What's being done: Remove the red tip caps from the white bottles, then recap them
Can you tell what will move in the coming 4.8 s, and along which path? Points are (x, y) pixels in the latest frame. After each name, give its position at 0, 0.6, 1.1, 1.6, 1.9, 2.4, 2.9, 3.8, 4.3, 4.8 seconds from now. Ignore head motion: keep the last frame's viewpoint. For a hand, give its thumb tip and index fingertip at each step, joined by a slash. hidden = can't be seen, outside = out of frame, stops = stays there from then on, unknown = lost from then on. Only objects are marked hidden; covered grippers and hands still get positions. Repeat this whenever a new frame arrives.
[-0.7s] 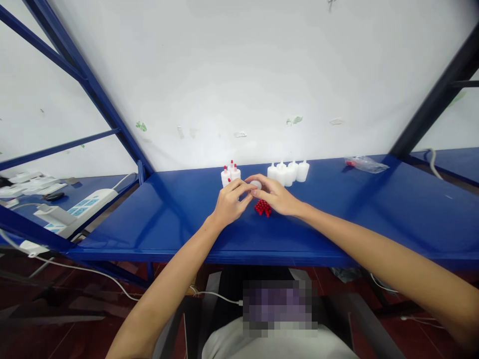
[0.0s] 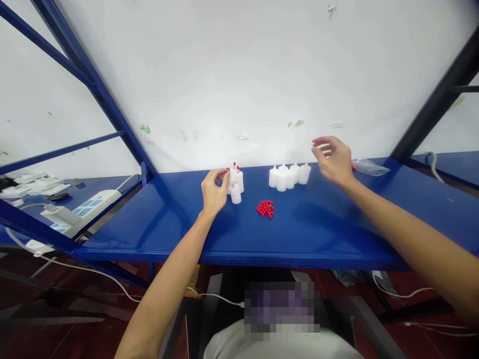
white squeeze bottle: (304, 175) (305, 174) (303, 187) (297, 195) (304, 189) (295, 187) (274, 194) (278, 191) (275, 193) (271, 196)
small red tip cap: hidden hidden hidden hidden hidden hidden hidden (259, 208) (260, 196) (261, 194)
left hand: (229, 173)/(229, 173) (231, 178)/(229, 178) (253, 194)/(255, 195) (257, 212)/(265, 208) (258, 212)/(264, 210) (258, 209)/(249, 214) (259, 212)/(264, 210) (259, 210)/(262, 209) (260, 198)/(261, 197) (261, 196)/(264, 196)
right hand: (313, 148)/(312, 143) (307, 166)/(306, 164) (301, 181)/(304, 180) (291, 192)/(290, 198) (295, 186)/(297, 191) (286, 185)/(287, 191) (268, 196)/(266, 196) (271, 193)/(268, 196) (270, 197)/(268, 197) (260, 195)/(269, 201)

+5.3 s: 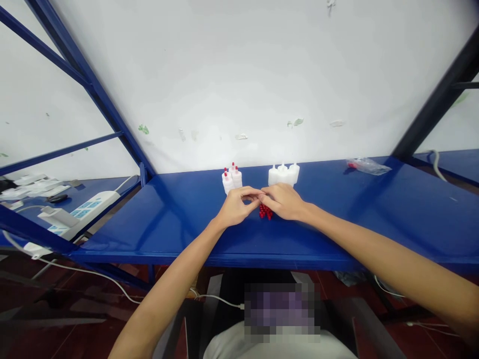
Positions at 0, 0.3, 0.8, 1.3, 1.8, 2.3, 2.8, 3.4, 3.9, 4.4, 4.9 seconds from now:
white squeeze bottle: (266, 195) (264, 194) (247, 200) stops
small red tip cap: (260, 195) (255, 192) (244, 195) hidden hidden hidden hidden (245, 189) stops
left hand: (262, 200)/(265, 197) (258, 194)/(259, 191) (245, 196)/(248, 192) (263, 197)/(267, 191) (261, 198)/(269, 192) (261, 197)/(268, 188) (261, 197)/(263, 196) (243, 192)/(249, 188) (262, 195)/(271, 191) (264, 199)/(275, 193) (248, 183)/(247, 173)
right hand: (259, 195)/(265, 205) (255, 193)/(258, 190) (268, 186)/(274, 198) (264, 193)/(261, 192) (263, 194)/(259, 194) (262, 193)/(256, 187) (256, 194)/(251, 180) (261, 185)/(260, 181) (263, 196)/(255, 185) (263, 196)/(254, 187) (271, 184)/(265, 174)

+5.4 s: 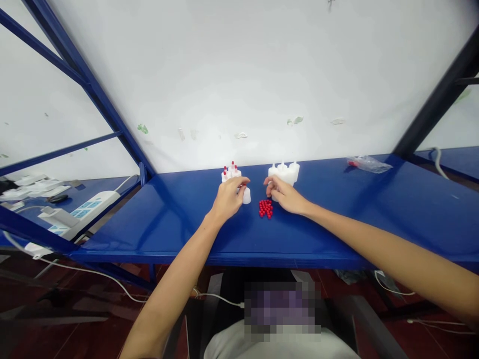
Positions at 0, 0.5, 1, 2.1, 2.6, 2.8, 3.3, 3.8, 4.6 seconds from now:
white squeeze bottle: (261, 189) (269, 196) (277, 202) (266, 188) (240, 178) (240, 181) (236, 178) stops
white squeeze bottle: hidden hidden hidden hidden hidden (284, 174) (273, 184) (270, 185) (262, 194)
small red tip cap: hidden hidden hidden hidden hidden hidden hidden (261, 209) (258, 198)
left hand: (243, 187)/(250, 182) (239, 184)/(247, 177) (267, 190)/(273, 182) (259, 186)/(258, 187) (238, 174)/(236, 176) (240, 177)/(238, 177) (256, 212)/(255, 215) (263, 215)/(255, 216) (256, 201)/(257, 197)
right hand: (274, 192)/(266, 183) (269, 193)/(261, 188) (270, 192)/(264, 181) (273, 189)/(269, 177) (273, 194)/(268, 188) (275, 199)/(274, 193) (267, 188)/(269, 184) (269, 189)/(262, 183) (262, 200)/(254, 194)

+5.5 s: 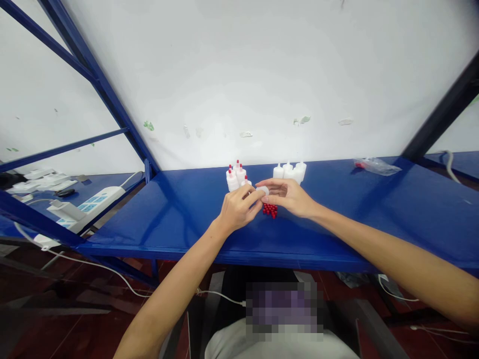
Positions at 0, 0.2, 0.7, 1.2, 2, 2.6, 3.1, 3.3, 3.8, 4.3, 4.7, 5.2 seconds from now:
white squeeze bottle: (262, 191) (250, 181) (239, 178) (236, 185) hidden hidden hidden hidden hidden hidden hidden hidden
white squeeze bottle: (288, 174) (291, 174) (297, 176) (285, 187) (281, 186) (281, 188) (280, 188) (281, 189) (280, 189) (280, 189) (276, 190) (264, 193)
small red tip cap: (248, 179) (245, 175) (243, 169) (241, 169) hidden hidden hidden hidden hidden hidden hidden hidden
small red tip cap: hidden hidden hidden hidden hidden hidden hidden (266, 205) (265, 205) (267, 189) (267, 187) (236, 229)
left hand: (260, 200)/(264, 197) (248, 178)/(246, 176) (246, 171)/(244, 173) (243, 170)/(241, 167) (264, 204)/(275, 203) (261, 205)/(276, 205) (262, 206)/(271, 206) (263, 205)/(269, 207) (261, 204)/(266, 207) (263, 191)/(266, 190) (266, 189)/(266, 187) (268, 193)/(271, 188)
right hand: (261, 200)/(254, 188) (274, 179)/(269, 174) (293, 166)/(293, 164) (284, 177)/(285, 179) (273, 189)/(273, 192) (273, 190)/(273, 193) (273, 191)/(272, 193) (273, 191)/(272, 193) (272, 192)/(271, 193) (272, 192)/(271, 194) (265, 188)/(272, 198) (266, 188)/(273, 200)

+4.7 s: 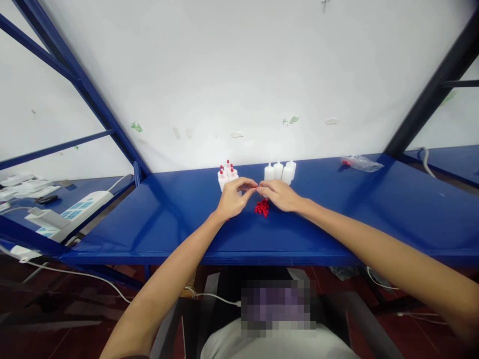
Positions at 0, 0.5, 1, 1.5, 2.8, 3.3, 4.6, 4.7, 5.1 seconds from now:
white squeeze bottle: (267, 189) (255, 193) (244, 197) (233, 201) (262, 196) (264, 194) (258, 196) (256, 196) (244, 197)
small red tip cap: (257, 187) (226, 231) (226, 231) (226, 231) hidden hidden hidden hidden hidden
small red tip cap: hidden hidden hidden (231, 195) (258, 193) (259, 192) hidden hidden hidden
left hand: (257, 189)/(257, 187) (259, 193)/(262, 187) (257, 191)/(262, 187) (228, 198)/(235, 197) (256, 195)/(260, 195) (256, 195)/(260, 193) (256, 199)/(258, 197) (258, 202)/(259, 199) (258, 201)/(262, 197)
right hand: (256, 188)/(263, 198) (257, 188)/(264, 200) (254, 188)/(256, 195) (258, 185)/(266, 193) (260, 201)/(260, 202) (258, 194)/(259, 187) (258, 197)/(254, 189) stops

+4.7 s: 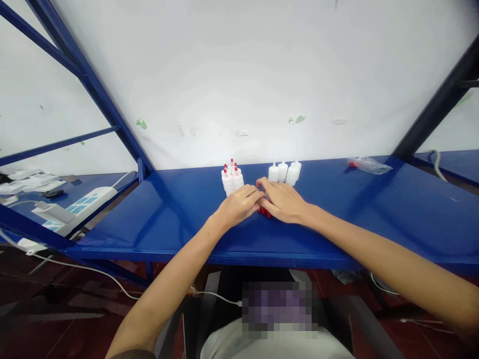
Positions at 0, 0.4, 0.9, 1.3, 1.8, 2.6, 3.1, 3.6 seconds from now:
white squeeze bottle: (260, 196) (248, 196) (234, 197) (236, 196) hidden hidden hidden (236, 197)
white squeeze bottle: hidden hidden hidden hidden (275, 186) (272, 197) (270, 194) (254, 182)
left hand: (262, 202)/(264, 199) (262, 201)/(267, 197) (236, 189)/(237, 188) (235, 191)/(240, 188) (262, 189)/(259, 177) (269, 189)/(251, 181) (270, 195)/(270, 191) (252, 181)/(248, 178)
right hand: (260, 197)/(258, 190) (263, 197)/(257, 190) (270, 188)/(263, 184) (271, 187)/(271, 195) (270, 188)/(270, 195) (265, 185)/(266, 204) (267, 192)/(270, 198) (267, 181)/(261, 181)

